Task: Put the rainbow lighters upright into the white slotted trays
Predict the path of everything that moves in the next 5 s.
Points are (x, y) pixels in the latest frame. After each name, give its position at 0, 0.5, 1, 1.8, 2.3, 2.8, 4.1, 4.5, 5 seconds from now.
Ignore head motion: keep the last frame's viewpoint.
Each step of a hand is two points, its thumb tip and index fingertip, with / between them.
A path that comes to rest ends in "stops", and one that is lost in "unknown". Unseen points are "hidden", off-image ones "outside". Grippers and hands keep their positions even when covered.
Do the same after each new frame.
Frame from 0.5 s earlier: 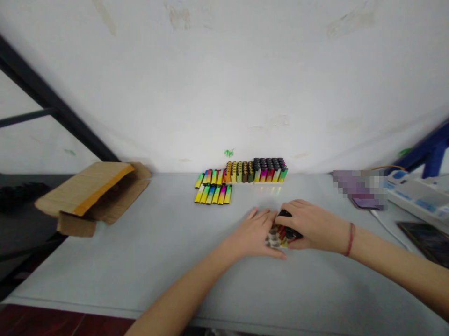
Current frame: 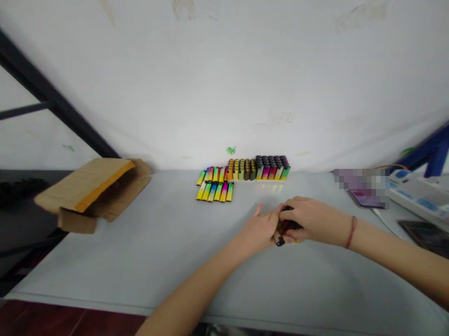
bunch of rainbow lighters: (284, 226) (285, 226) (286, 224) (269, 204) (213, 178) (213, 184) (213, 190) stops
left hand: (287, 236)/(285, 208) (285, 236)/(285, 215) (288, 235)/(285, 209) (275, 209)/(270, 203) (215, 179)/(211, 185) (213, 187)/(205, 181) (209, 190)/(207, 178) (203, 183)/(206, 177) (197, 188)/(203, 181)
right hand: (288, 230)/(286, 228) (294, 229)/(295, 233) (295, 222)/(289, 225) (275, 201)/(264, 191) (221, 177)/(221, 175) (217, 180)/(219, 175) (218, 190)/(218, 183) (212, 203)/(215, 188) (197, 232)/(199, 224)

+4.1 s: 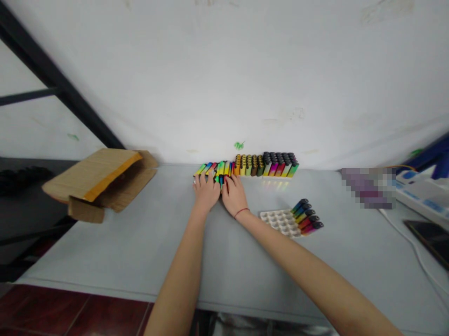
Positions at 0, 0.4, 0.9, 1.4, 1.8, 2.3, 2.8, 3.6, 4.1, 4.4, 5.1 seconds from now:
bunch of rainbow lighters: (307, 217) (307, 217) (307, 217) (307, 217) (307, 217) (307, 217) (307, 217) (307, 217) (301, 207) (300, 211) (275, 202)
single rainbow lighter: hidden (211, 209) (208, 214) (211, 192) hidden hidden hidden hidden hidden hidden hidden
left hand: (215, 184)/(213, 172) (210, 177)/(212, 171) (203, 182)/(208, 175) (210, 181)/(211, 177) (213, 174)/(212, 172) (212, 173)/(212, 167) unknown
right hand: (225, 185)/(224, 178) (219, 197)/(222, 182) (205, 225)/(206, 217) (214, 193)/(210, 186) (214, 196)/(212, 186) (215, 196)/(217, 180) (221, 201)/(220, 184) (288, 209)/(298, 188) (294, 203)/(299, 205) (295, 202)/(301, 204) (268, 192)/(266, 188)

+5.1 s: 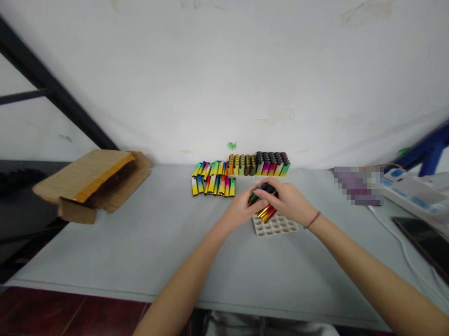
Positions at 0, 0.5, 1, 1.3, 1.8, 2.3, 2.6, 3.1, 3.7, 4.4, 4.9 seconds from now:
white slotted tray: (275, 224) (275, 224) (275, 224) (275, 224) (275, 224) (275, 224) (275, 224) (275, 227) (312, 189) (306, 173) (306, 173)
bunch of rainbow lighters: (265, 201) (214, 172) (212, 170) (212, 170) (211, 171) (208, 171) stops
left hand: (269, 200)/(265, 183) (206, 170)/(207, 172) (205, 171)/(200, 171) (204, 174)/(200, 170) (204, 174)/(199, 167) (204, 177)/(200, 168) (203, 176)/(199, 167) (196, 178)/(199, 170) (253, 188)/(255, 187) (269, 190)/(267, 180) (267, 191)/(265, 183)
right hand: (258, 191)/(257, 188) (219, 158)/(225, 165) (212, 166)/(214, 164) (213, 168)/(214, 165) (222, 175)/(227, 176) (218, 194)/(223, 187) (216, 193)/(221, 184) (266, 234)/(260, 214) (305, 192)/(303, 187) (289, 180)/(288, 176) (281, 179)/(278, 178)

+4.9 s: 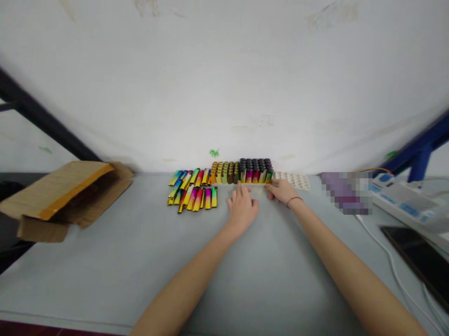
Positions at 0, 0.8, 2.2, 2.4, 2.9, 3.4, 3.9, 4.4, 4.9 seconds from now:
white slotted tray: (291, 181) (291, 181) (291, 181) (291, 181) (291, 181) (291, 181) (291, 181) (278, 181) (254, 179)
white slotted tray of black-topped lighters: (256, 173) (256, 173) (256, 173) (256, 173) (256, 173) (258, 173) (261, 200) (259, 206) (258, 206)
bunch of rainbow lighters: hidden hidden hidden hidden hidden hidden (244, 197) (243, 205) (241, 207)
left hand: (251, 201)/(249, 192) (249, 198)/(248, 190) (248, 192)/(240, 182) (247, 191)/(239, 183) (248, 194)/(243, 188) (252, 194)/(248, 188) (244, 224)/(240, 215) (254, 227)/(243, 190) (250, 228)/(242, 191)
right hand: (267, 186)/(265, 186) (268, 188)/(265, 188) (267, 187)/(267, 187) (267, 185)/(268, 184) (269, 185)/(269, 185) (271, 187)/(270, 190) (283, 215)/(276, 218) (282, 191)/(278, 183) (264, 186)/(259, 183)

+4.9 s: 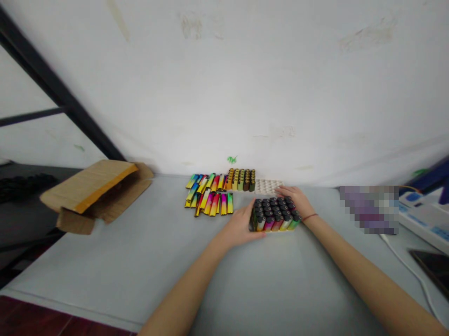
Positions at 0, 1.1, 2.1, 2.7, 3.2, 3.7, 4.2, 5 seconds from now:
white slotted tray of black-topped lighters: (275, 216) (280, 235) (282, 237) (277, 242) stops
bunch of rainbow lighters: (257, 215) (256, 229) (259, 226) (257, 226) (256, 228) (253, 221) (212, 198) (198, 224)
left hand: (266, 237)/(258, 198) (269, 253)/(265, 218) (263, 238)/(264, 219) (258, 232)/(259, 221) (258, 238)/(264, 222) (257, 229)/(256, 219) (209, 193)/(208, 193) (200, 221)/(191, 203)
right hand: (279, 195)/(274, 191) (307, 244)/(291, 215) (301, 224)/(292, 210) (260, 236)/(261, 223) (258, 237)/(262, 229) (260, 227)/(250, 213) (223, 203)/(223, 193) (209, 231)/(209, 214)

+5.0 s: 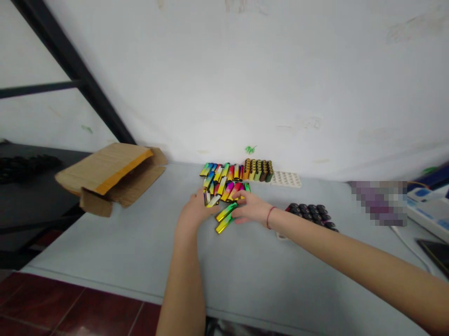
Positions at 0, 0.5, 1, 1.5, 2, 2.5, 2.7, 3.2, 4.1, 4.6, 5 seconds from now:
bunch of rainbow lighters: (219, 210) (221, 208) (240, 216) stops
bunch of rainbow lighters: (292, 221) (292, 221) (292, 221) (293, 218) (288, 219) (290, 223) (289, 221) (283, 210) (210, 193) (216, 196) (210, 198)
left hand: (218, 207)/(207, 191) (234, 211)/(215, 192) (282, 235)/(268, 194) (298, 238)/(293, 211) (297, 231)/(290, 213) (299, 233)/(297, 216) (298, 229)/(294, 214) (291, 210)/(280, 206) (214, 192)/(202, 188) (225, 194)/(205, 182) (224, 194)/(208, 184)
right hand: (231, 217)/(230, 200) (289, 196)/(283, 190) (299, 237)/(286, 202) (305, 232)/(288, 197) (345, 207)/(334, 198) (328, 216)/(319, 216) (327, 218)/(318, 219) (331, 216)/(319, 221) stops

